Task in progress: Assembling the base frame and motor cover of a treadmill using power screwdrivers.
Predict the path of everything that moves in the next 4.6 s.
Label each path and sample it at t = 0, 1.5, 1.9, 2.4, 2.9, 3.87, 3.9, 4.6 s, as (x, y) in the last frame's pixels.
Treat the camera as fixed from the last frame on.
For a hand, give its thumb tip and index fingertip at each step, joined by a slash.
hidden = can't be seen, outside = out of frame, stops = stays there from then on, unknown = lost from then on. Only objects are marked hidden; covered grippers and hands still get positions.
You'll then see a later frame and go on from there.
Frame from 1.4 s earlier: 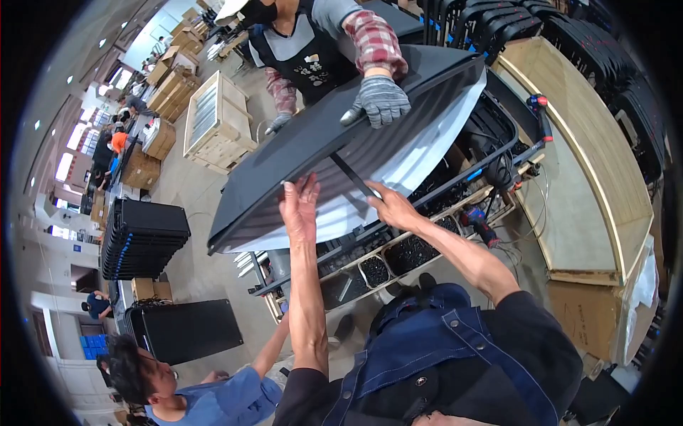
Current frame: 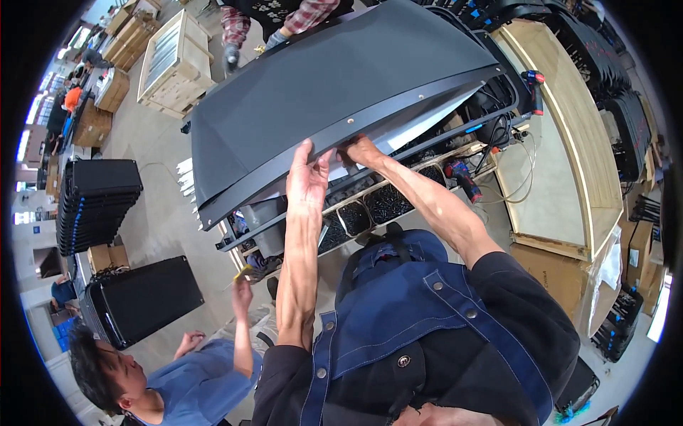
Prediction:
treadmill deck with black belt: (336, 96) (319, 120) (327, 108) (324, 101) (324, 96) (340, 109) (341, 106) (319, 112)
left hand: (308, 141)/(310, 141) (293, 202)/(298, 205) (280, 214)/(296, 196) (278, 214)/(284, 195) (280, 214)/(283, 200) (250, 221)/(259, 203) (249, 220)/(257, 202) (270, 196)/(275, 188)
right hand: (334, 143)/(331, 143) (483, 109)/(482, 115) (493, 119)/(496, 110) (488, 115)/(491, 111) (491, 110)/(499, 107) (483, 122)/(488, 116) (482, 121)/(487, 115) (480, 122)/(479, 122)

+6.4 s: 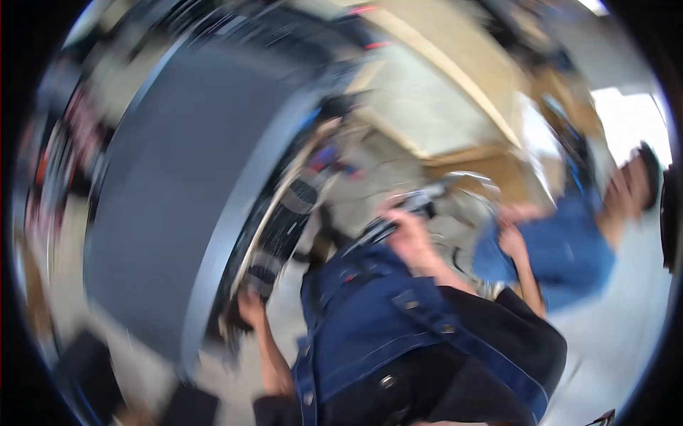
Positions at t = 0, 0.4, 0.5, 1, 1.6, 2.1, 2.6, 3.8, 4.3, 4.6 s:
black pneumatic screwdriver: (395, 216) (378, 240) (376, 240) (379, 234) (394, 209) (400, 200) (408, 213) (400, 175) (384, 188) (369, 183)
left hand: (252, 288)/(250, 290) (252, 262)/(237, 258) (253, 270)/(241, 265) (256, 271)/(245, 267) (298, 234)/(290, 224) (304, 222)/(302, 211) (266, 277)/(261, 279) (279, 260)/(270, 260) (262, 299)/(254, 305) (256, 301)/(257, 298)
right hand: (397, 213)/(394, 201) (363, 230)/(362, 228) (366, 228)/(363, 228) (368, 224)/(366, 222) (385, 199)/(382, 198) (391, 191)/(389, 191) (409, 200)/(403, 195) (396, 164)/(390, 159) (381, 175)/(374, 168) (365, 172)/(354, 153)

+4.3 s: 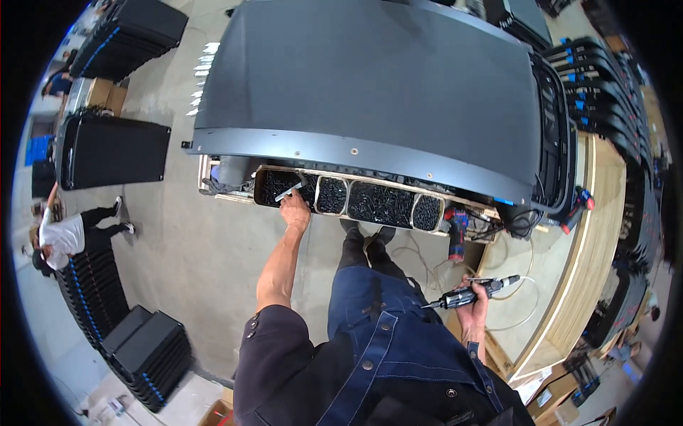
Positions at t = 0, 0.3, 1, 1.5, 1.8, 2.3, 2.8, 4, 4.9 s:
black pneumatic screwdriver: (470, 294) (488, 282) (464, 244) (383, 237) (419, 230) (437, 204) (424, 154) (352, 114) (350, 92)
bolt: hidden hidden hidden (353, 251) (363, 256) (364, 224) (375, 153) hidden hidden
left hand: (303, 201)/(294, 194) (298, 196)/(300, 195) (304, 209)/(305, 207) (348, 257)/(357, 244) (356, 260)/(365, 251) (360, 228)/(362, 221) (365, 148)/(380, 153) (258, 135)/(261, 130) (260, 133)/(261, 128)
right hand: (474, 285)/(476, 276) (485, 275)/(494, 258) (463, 233)/(475, 190) (394, 197)/(383, 166) (432, 194)/(425, 162) (443, 178)/(449, 156) (400, 140)/(436, 104) (343, 137)/(345, 100) (344, 120)/(349, 90)

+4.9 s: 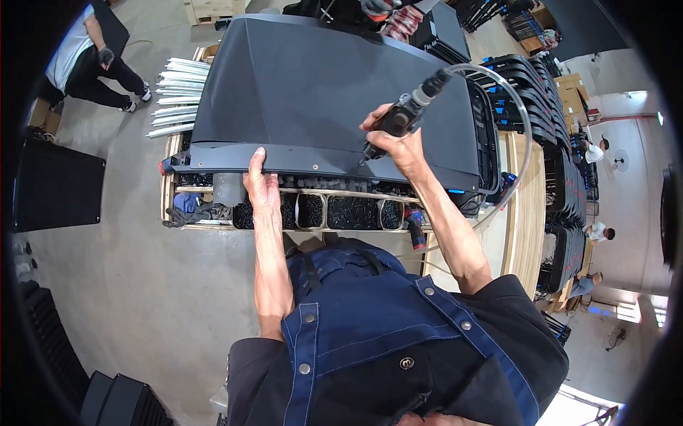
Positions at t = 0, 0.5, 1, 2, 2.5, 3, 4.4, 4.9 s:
black pneumatic screwdriver: (398, 119) (390, 125) (406, 146) (412, 153) (412, 153) (412, 153) (418, 147) (406, 143)
metal socket wrench: hidden hidden hidden (255, 223) (306, 264) (371, 271) (349, 210) (354, 207)
left hand: (261, 152)/(255, 148) (260, 154)/(257, 151) (263, 155)/(258, 150) (282, 200)/(275, 204) (289, 248)/(289, 248) (371, 247)/(365, 238) (354, 164)/(357, 168) (351, 174)/(349, 170)
right hand: (371, 139)/(375, 116) (363, 150)/(359, 122) (372, 154)/(377, 134) (309, 222)/(305, 217) (315, 216)/(312, 213) (386, 230)/(375, 229) (390, 166)/(396, 135) (382, 162)/(387, 140)

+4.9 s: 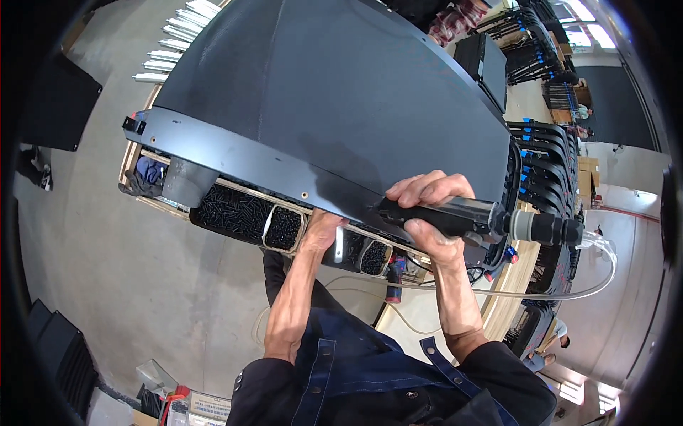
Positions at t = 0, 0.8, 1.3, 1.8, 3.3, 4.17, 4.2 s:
black pneumatic screwdriver: (459, 218) (452, 197) (448, 199) (476, 316) (460, 280) stops
orange pneumatic screwdriver: hidden hidden hidden hidden (426, 276) (453, 330) (454, 330)
metal socket wrench: (339, 243) hidden hidden hidden (250, 218) stops
left hand: (349, 203)/(348, 195) (335, 215)/(339, 209) (258, 206)/(253, 193) (291, 172)/(308, 171) (320, 275)/(313, 279) (312, 246)/(315, 236) (312, 246)/(315, 236)
right hand: (407, 226)/(429, 198) (412, 192)/(441, 150) (413, 197)/(435, 166) (476, 308)/(472, 307) (418, 271)/(422, 267) (465, 330)/(459, 325) (466, 331)/(460, 326)

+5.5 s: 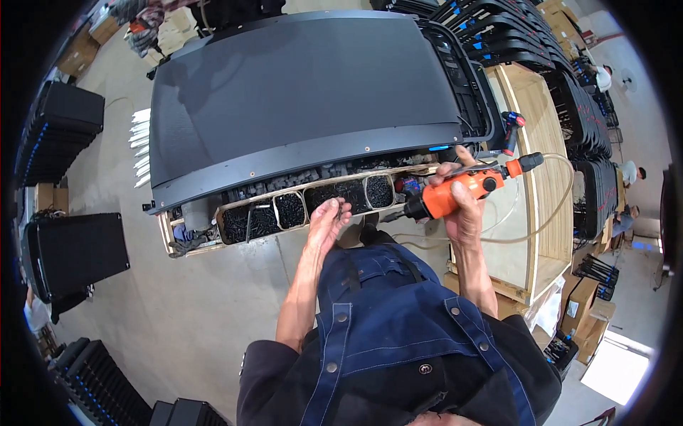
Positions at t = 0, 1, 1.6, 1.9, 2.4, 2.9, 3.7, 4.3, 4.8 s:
orange pneumatic screwdriver: (461, 191) (527, 147) (497, 118) (502, 119) (504, 132) (514, 140) (453, 141) (416, 127) (402, 124)
handful of small black screws: (339, 210) (449, 162) (449, 174) (443, 170) (442, 178) (428, 166) (375, 162) (372, 192) (362, 190)
left hand: (333, 202)/(342, 200) (445, 145)/(453, 154) (444, 168)/(450, 170) (439, 167)/(446, 168) (442, 177)/(444, 175) (425, 165)/(428, 165) (367, 150)/(376, 157) (374, 188)/(384, 191) (357, 186)/(369, 190)
right hand: (456, 186)/(459, 150) (513, 140)/(519, 129) (474, 123)/(476, 108) (479, 120)/(486, 104) (478, 125)/(490, 116) (511, 136)/(510, 119) (422, 138)/(440, 118) (380, 131)/(390, 108) (369, 134)/(374, 114)

